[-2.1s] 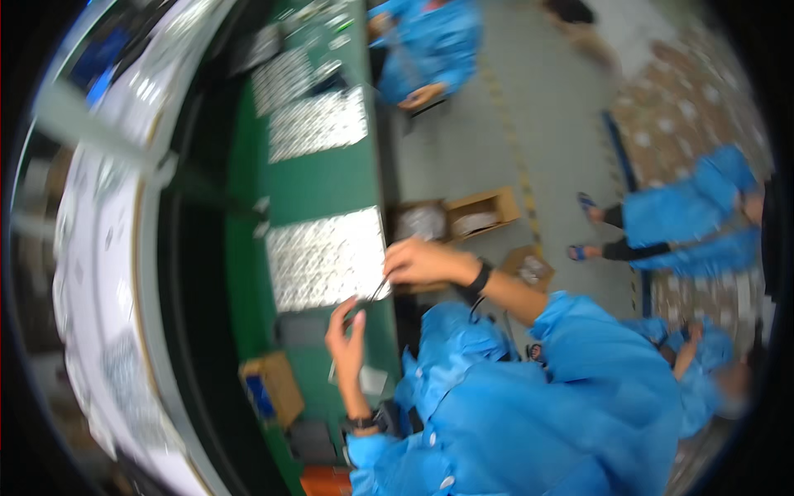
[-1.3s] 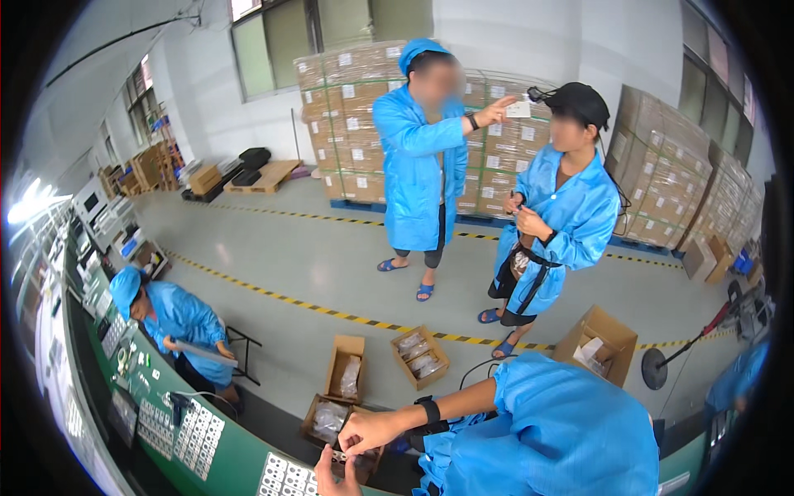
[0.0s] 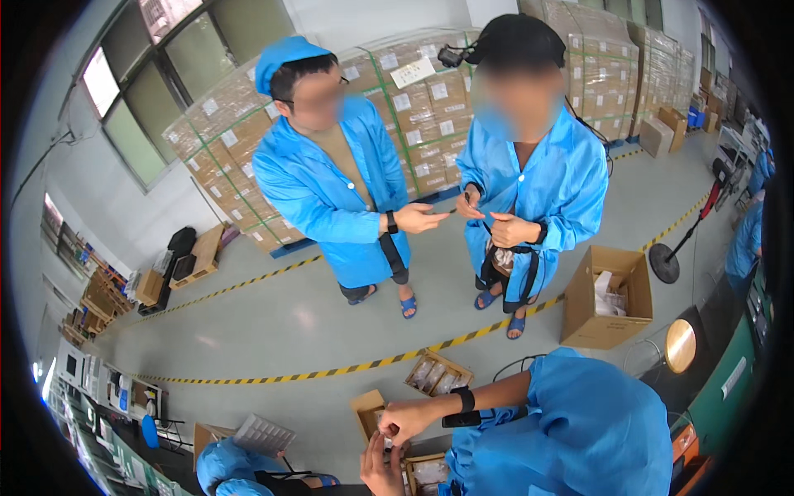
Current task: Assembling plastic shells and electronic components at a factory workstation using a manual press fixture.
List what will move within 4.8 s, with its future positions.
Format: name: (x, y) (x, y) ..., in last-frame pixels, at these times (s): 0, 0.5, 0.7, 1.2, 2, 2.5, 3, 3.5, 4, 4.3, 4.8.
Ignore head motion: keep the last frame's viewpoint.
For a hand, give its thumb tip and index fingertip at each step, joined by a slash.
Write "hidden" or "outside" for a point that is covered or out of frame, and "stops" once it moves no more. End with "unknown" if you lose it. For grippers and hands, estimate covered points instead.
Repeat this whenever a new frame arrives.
silver camera lens plate: (387, 441) (388, 423) (387, 433) (385, 446) (400, 475) outside outside outside outside outside outside
left hand: (397, 451)/(382, 439) (391, 429)/(381, 416) (393, 437)/(378, 423) (396, 445)/(370, 429) (412, 468)/(383, 460) (398, 494)/(369, 490) outside outside outside outside outside
right hand: (397, 446)/(396, 438) (396, 399)/(399, 398) (464, 267)/(457, 237) (508, 145)/(510, 102) (518, 279)/(528, 242) (392, 462)/(397, 462) outside outside outside outside outside

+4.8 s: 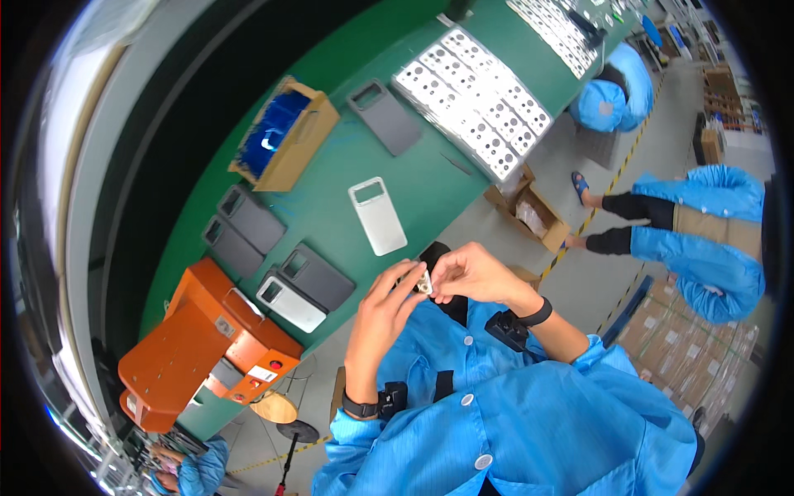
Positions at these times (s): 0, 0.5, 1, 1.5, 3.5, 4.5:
silver camera lens plate: (424, 283) (432, 291) (426, 286) (405, 331) (366, 295) (432, 260)
blue adhesive backing film: hidden hidden hidden (415, 329) (300, 56) hidden
left hand: (424, 297)/(424, 265) (432, 303)/(434, 278) (426, 298)/(426, 275) (404, 343)/(394, 314) (364, 303)/(348, 279) (426, 273)/(414, 253)
right hand: (435, 289)/(435, 288) (444, 300)/(442, 296) (433, 295)/(431, 292) (429, 334)/(430, 331) (325, 58)/(300, 50) (426, 273)/(436, 263)

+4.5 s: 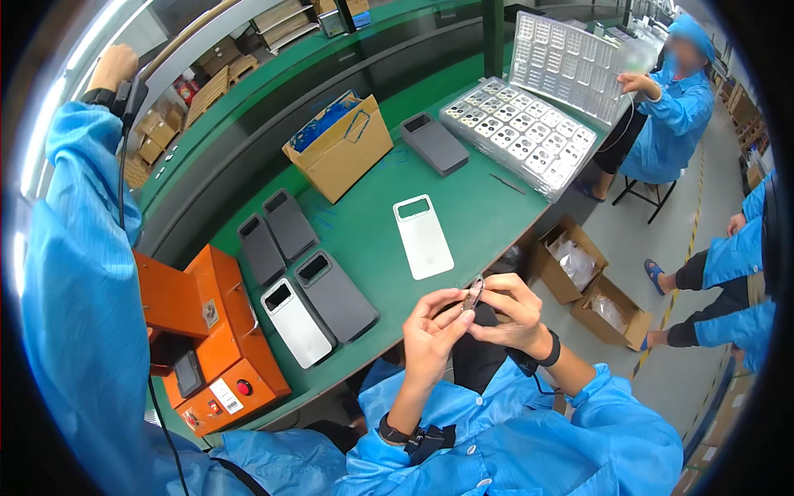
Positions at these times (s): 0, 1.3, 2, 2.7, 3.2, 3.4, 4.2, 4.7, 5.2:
silver phone back cover with dark inside: (423, 237) (431, 223) (415, 236) (398, 266) (401, 280) (400, 283) (400, 357) (402, 376) (364, 403)
silver camera lens plate: (473, 295) hidden hidden hidden (481, 327) (493, 320) (479, 285) (413, 310) (389, 334)
left hand: (465, 312)/(453, 288) (459, 242)/(436, 215) (427, 230)/(408, 219) (438, 265)/(417, 249) (440, 308)/(425, 301) (437, 310)/(436, 297) (360, 308)/(419, 298) (398, 314)/(425, 298) (372, 338)/(402, 336)
right hand: (467, 318)/(476, 292) (483, 335)/(482, 330) (456, 357)/(460, 353) (478, 335)/(481, 335) (487, 320)/(482, 330) (502, 311)/(486, 314) (509, 265)/(503, 292) (429, 324)/(426, 328) (403, 350)/(401, 345)

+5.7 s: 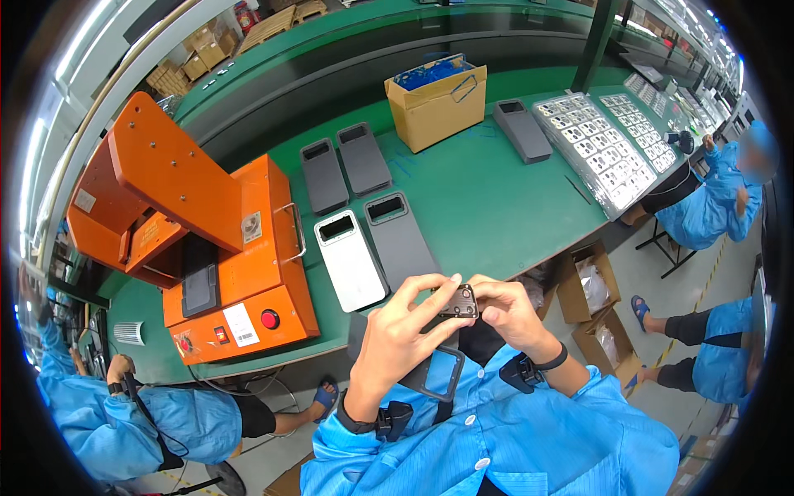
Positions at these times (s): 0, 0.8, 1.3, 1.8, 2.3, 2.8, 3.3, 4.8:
silver phone back cover with dark inside: (409, 362) (433, 367) (452, 402) (456, 388) (469, 327) (461, 310) (484, 301) (484, 312)
silver camera lens plate: (455, 301) (496, 286) (494, 284) (481, 307) (510, 289) (510, 287) (497, 284) (499, 298)
left hand: (459, 319)/(459, 276) (430, 328)/(443, 337) (471, 366)/(475, 377) (470, 391)/(466, 352) (482, 354)/(451, 296) (483, 347)/(452, 270) (502, 334)/(470, 260) (501, 346)/(471, 273)
right hand: (486, 309)/(461, 298) (507, 307)/(489, 282) (497, 304)/(485, 283) (483, 329)/(475, 301) (523, 325)/(502, 282) (525, 318)/(500, 278) (517, 318)/(494, 278) (513, 329)/(487, 291)

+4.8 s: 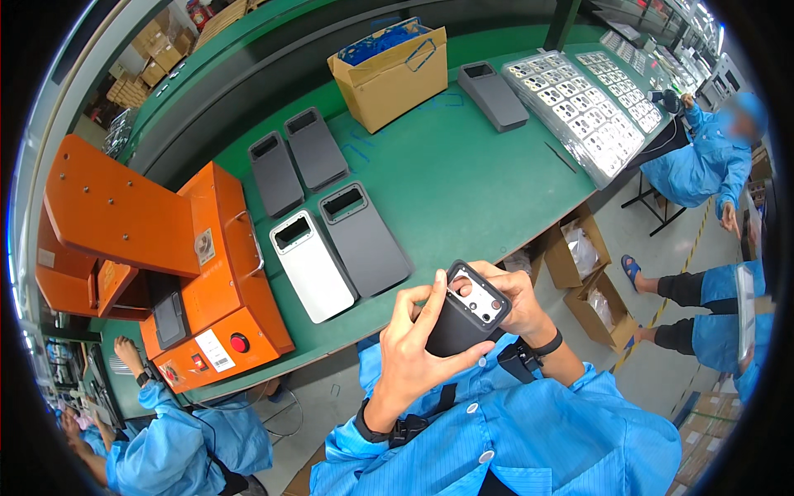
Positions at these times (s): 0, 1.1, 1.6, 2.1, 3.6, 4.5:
silver phone back cover with dark inside: (463, 312) (450, 328) (423, 347) (322, 361) (166, 292) (168, 313)
silver camera lens plate: (478, 296) (458, 293) (420, 307) (308, 319) (156, 270) (150, 274)
left hand: (486, 346)/(443, 271) (425, 285)/(427, 279) (409, 289)/(415, 279) (306, 351)/(347, 321) (185, 290)/(173, 292) (210, 361)/(184, 356)
right hand: (496, 330)/(464, 290) (474, 279)/(470, 297) (438, 277)/(445, 298) (344, 280)/(358, 303) (360, 351)/(356, 344) (290, 353)/(245, 338)

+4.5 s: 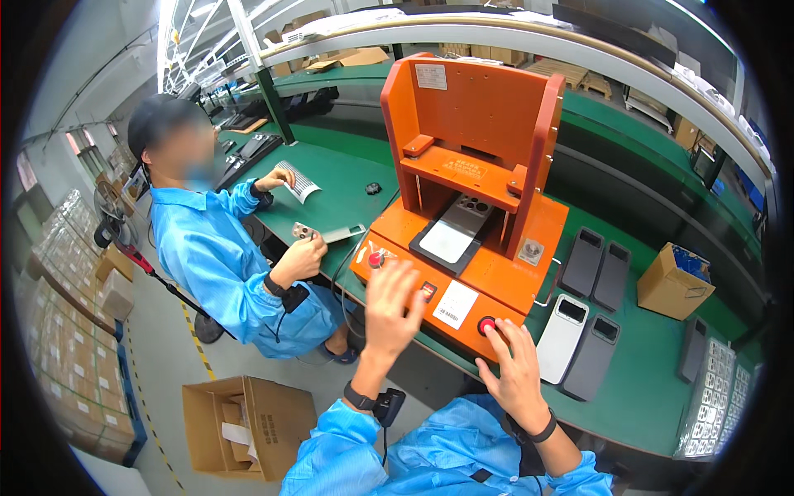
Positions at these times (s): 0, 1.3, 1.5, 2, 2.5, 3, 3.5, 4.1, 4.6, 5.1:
silver phone back cover with dark inside: (340, 234) (335, 239) (314, 245) (355, 273) (441, 326) (596, 404) (615, 379) (605, 409) (621, 401) (628, 413)
silver camera lens plate: hidden hidden hidden (705, 433) (693, 456) (694, 441) (678, 402) (622, 424) (637, 414) (639, 424)
left hand: (422, 296)/(415, 270) (332, 254)/(325, 234) (321, 248)/(308, 232) (314, 246)/(312, 224) (360, 347)/(349, 323) (570, 435)/(597, 399) (596, 407)/(608, 384) (593, 423)/(605, 408) (590, 435)/(619, 391) (598, 415)/(632, 394)
right hand: (484, 363)/(489, 326) (560, 461)/(572, 432) (553, 464)/(561, 436) (601, 451)/(608, 432) (684, 454)/(692, 455) (686, 442)/(694, 445) (662, 410)/(664, 402) (604, 426)/(608, 414) (608, 419)/(619, 410) (605, 420)/(608, 415)

